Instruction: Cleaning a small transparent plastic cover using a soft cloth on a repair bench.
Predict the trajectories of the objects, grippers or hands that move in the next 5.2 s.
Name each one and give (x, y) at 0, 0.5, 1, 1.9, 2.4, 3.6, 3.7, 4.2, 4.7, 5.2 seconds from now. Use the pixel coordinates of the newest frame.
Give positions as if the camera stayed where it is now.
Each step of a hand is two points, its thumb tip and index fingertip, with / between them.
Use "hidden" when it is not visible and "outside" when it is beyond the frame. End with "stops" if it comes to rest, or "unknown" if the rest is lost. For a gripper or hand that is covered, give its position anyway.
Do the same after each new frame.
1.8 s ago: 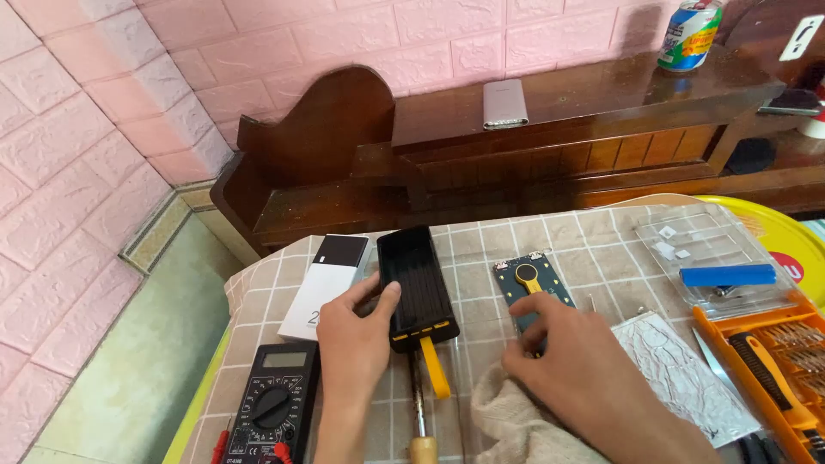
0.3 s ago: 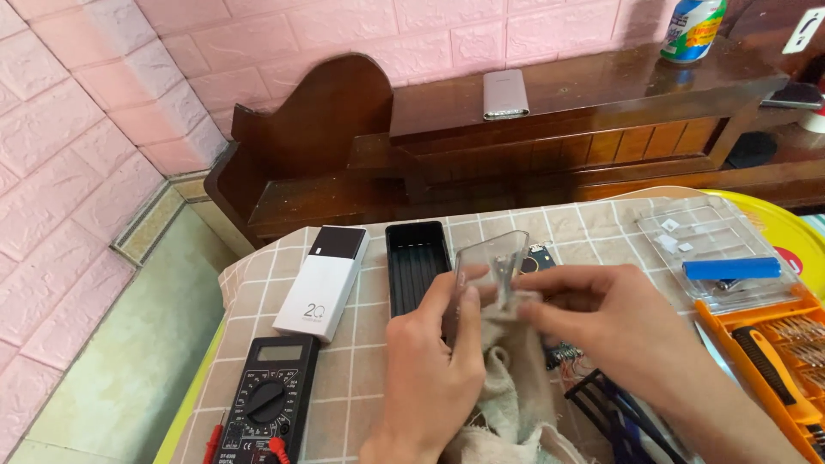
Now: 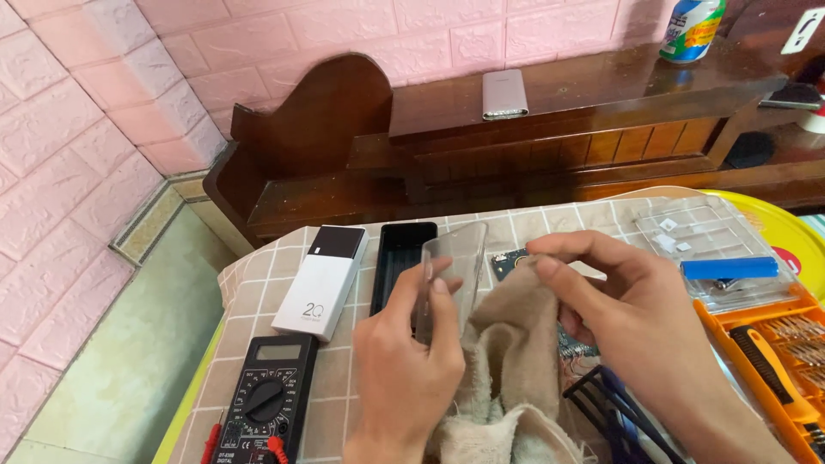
transparent plastic cover: (450, 281) (508, 302) (486, 300) (479, 301) (477, 300) (479, 302) (477, 302) (478, 305) (484, 306) (479, 296)
beige cloth: (509, 380) (557, 364) (530, 375) (539, 367) (523, 376) (527, 381) (526, 381) (530, 387) (528, 385) (525, 401)
left hand: (440, 287)/(450, 266) (505, 310)/(522, 297) (485, 305)/(505, 293) (480, 304)/(499, 299) (474, 301)/(492, 289) (476, 301)/(493, 295) (475, 302)/(490, 295) (484, 305)/(497, 296) (490, 312)/(507, 308) (472, 298)/(487, 289)
right hand: (539, 262)/(525, 255) (609, 236)/(611, 222) (524, 286)/(535, 264) (549, 268)/(544, 276) (515, 307)/(508, 319) (530, 283)/(533, 308) (520, 286)/(538, 333) (523, 298)/(533, 334) (533, 282)/(534, 319) (512, 308)/(520, 349)

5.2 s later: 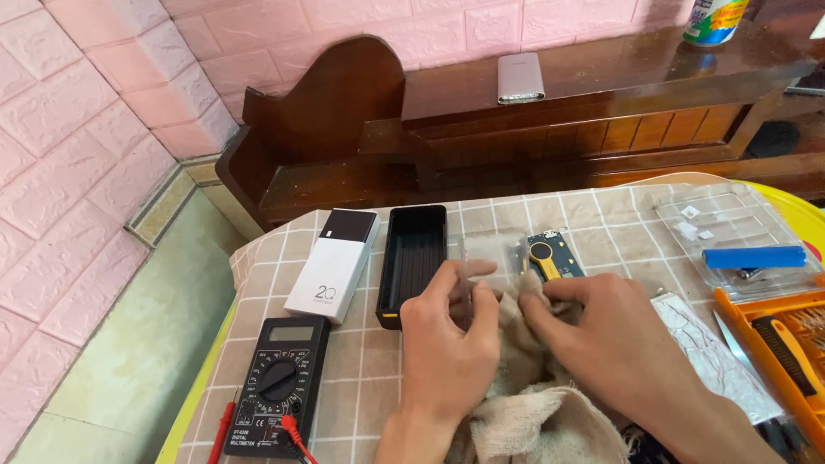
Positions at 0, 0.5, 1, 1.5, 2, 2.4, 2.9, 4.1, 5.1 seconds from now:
transparent plastic cover: (491, 284) (492, 291) (467, 281) (452, 277) (475, 280) (476, 267) (477, 263) (518, 299) (535, 265)
beige cloth: (535, 389) (536, 373) (526, 397) (526, 393) (529, 386) (530, 393) (525, 392) (547, 384) (561, 368)
left hand: (484, 285)/(500, 276) (497, 293)/(515, 287) (457, 275)/(472, 264) (434, 268)/(441, 251) (470, 276)/(478, 249) (490, 284)/(487, 235) (493, 280)/(475, 219) (533, 315)/(525, 224) (524, 299)/(533, 240)
right hand: (524, 296)/(531, 338) (534, 271)/(526, 302) (512, 332)/(553, 357) (509, 310)/(531, 339) (520, 295)/(527, 305) (514, 297)/(525, 319) (512, 297)/(554, 333) (549, 266)/(562, 305) (603, 232)/(580, 232)

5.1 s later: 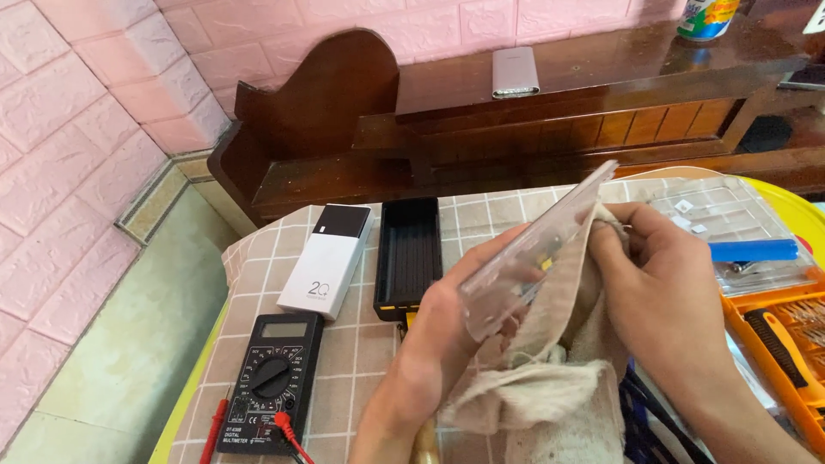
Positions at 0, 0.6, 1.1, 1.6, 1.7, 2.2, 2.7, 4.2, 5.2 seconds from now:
transparent plastic cover: (531, 258) (444, 266) (441, 260) (449, 276) (448, 279) (446, 282) (458, 286) (462, 290) (479, 304)
beige cloth: (557, 361) (518, 391) (518, 390) (517, 395) (515, 396) (520, 385) (517, 392) (517, 386) (526, 387)
left hand: (520, 292)/(529, 233) (410, 250)/(447, 274) (455, 264)/(458, 277) (416, 282)/(461, 223) (416, 263)/(462, 222) (427, 260)/(480, 324) (437, 262)/(484, 240) (448, 262)/(487, 255) (474, 267)/(498, 314)
right hand: (599, 225)/(576, 226) (508, 302)/(498, 322) (521, 307)/(492, 272) (503, 321)/(507, 343) (504, 321)/(510, 344) (516, 298)/(527, 322) (502, 307)/(492, 329) (495, 297)/(501, 322) (501, 295)/(513, 331)

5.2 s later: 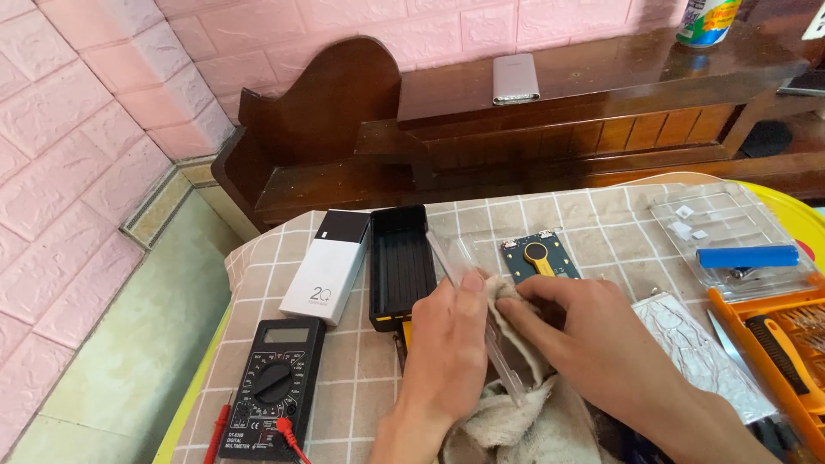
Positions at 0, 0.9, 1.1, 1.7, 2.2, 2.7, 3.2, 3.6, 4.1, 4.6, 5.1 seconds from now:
transparent plastic cover: (480, 309) (463, 299) (455, 297) (445, 299) (453, 298) (475, 310) (452, 298) (455, 306) (471, 305) (478, 331) (496, 332)
beige cloth: (526, 393) (517, 387) (516, 390) (518, 392) (518, 390) (526, 382) (516, 383) (520, 386) (530, 378) (544, 367) (532, 383)
left hand: (474, 272)/(498, 319) (443, 268)/(481, 271) (434, 267)/(468, 277) (418, 273)/(454, 277) (441, 271)/(472, 276) (469, 274)/(511, 291) (437, 264)/(468, 268) (426, 272)/(471, 289) (464, 274)/(496, 286) (474, 285)/(483, 222) (494, 298)/(484, 263)
right hand: (501, 301)/(514, 336) (520, 282)/(532, 316) (491, 312)/(506, 332) (503, 317)/(490, 317) (499, 310)/(503, 324) (511, 284)/(512, 300) (502, 301)/(507, 311) (500, 298)/(513, 321) (521, 278)/(526, 294) (543, 252)/(535, 286) (502, 298)/(518, 332)

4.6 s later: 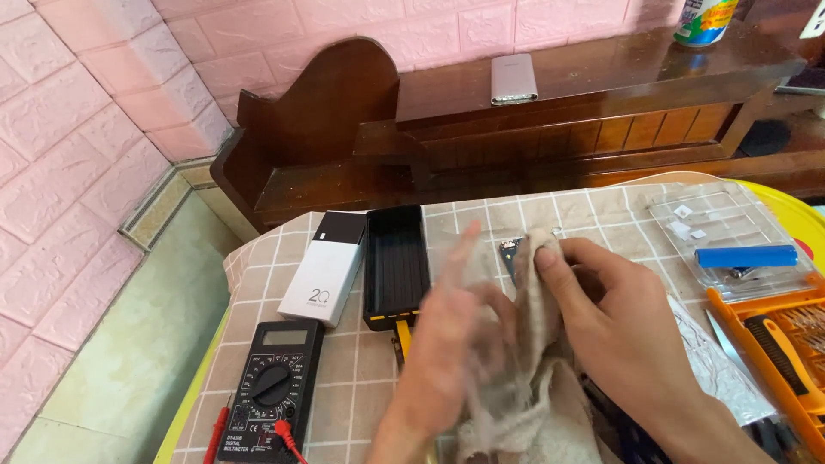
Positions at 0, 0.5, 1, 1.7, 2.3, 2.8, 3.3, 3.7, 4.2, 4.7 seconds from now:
transparent plastic cover: (477, 333) (495, 333) (486, 328) (500, 354) (500, 351) (494, 339) (480, 328) (471, 324) (466, 316) (457, 304)
beige cloth: (544, 369) (531, 384) (530, 388) (533, 386) (531, 387) (529, 388) (526, 385) (526, 391) (525, 388) (518, 389)
left hand: (473, 287)/(482, 222) (494, 299)/(483, 264) (479, 289)/(475, 251) (505, 310)/(514, 261) (500, 304)/(509, 268) (483, 297)/(491, 269) (459, 283)/(463, 259) (444, 281)/(443, 252) (436, 283)/(430, 245) (422, 275)/(410, 241)
right hand: (543, 253)/(535, 287) (502, 299)/(517, 333) (496, 310)/(515, 345) (513, 282)/(533, 334) (509, 295)/(534, 341) (500, 300)/(529, 342) (510, 289)/(555, 334) (494, 309)/(513, 351) (496, 304)/(518, 341) (511, 300)/(531, 335)

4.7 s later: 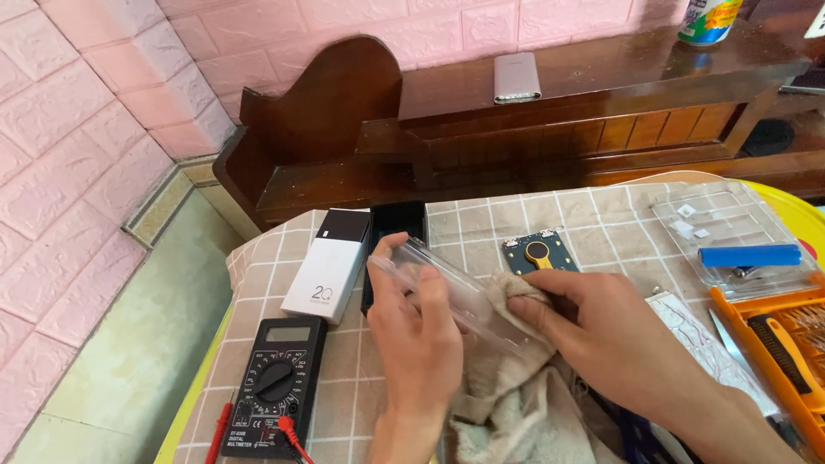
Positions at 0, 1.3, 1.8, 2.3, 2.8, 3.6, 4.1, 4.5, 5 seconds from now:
transparent plastic cover: (458, 302) (477, 318) (471, 326) (472, 329) (481, 345) (497, 357) (489, 360) (488, 359) (500, 358)
beige cloth: (518, 387) (539, 374) (528, 392) (528, 392) (527, 382) (529, 368) (524, 371) (526, 375) (532, 374)
left hand: (424, 272)/(411, 238) (428, 281)/(446, 244) (425, 282)/(437, 237) (422, 283)/(442, 241) (438, 293)/(469, 326) (467, 303)/(487, 334) (485, 308)/(514, 255) (492, 308)/(515, 258) (490, 304)/(506, 284)
right hand: (512, 298)/(532, 333) (537, 257)/(544, 297) (494, 307)/(519, 346) (495, 306)/(516, 349) (499, 307)/(514, 352) (519, 276)/(503, 318) (514, 293)/(506, 328) (522, 329)/(492, 322) (530, 280)/(510, 299)

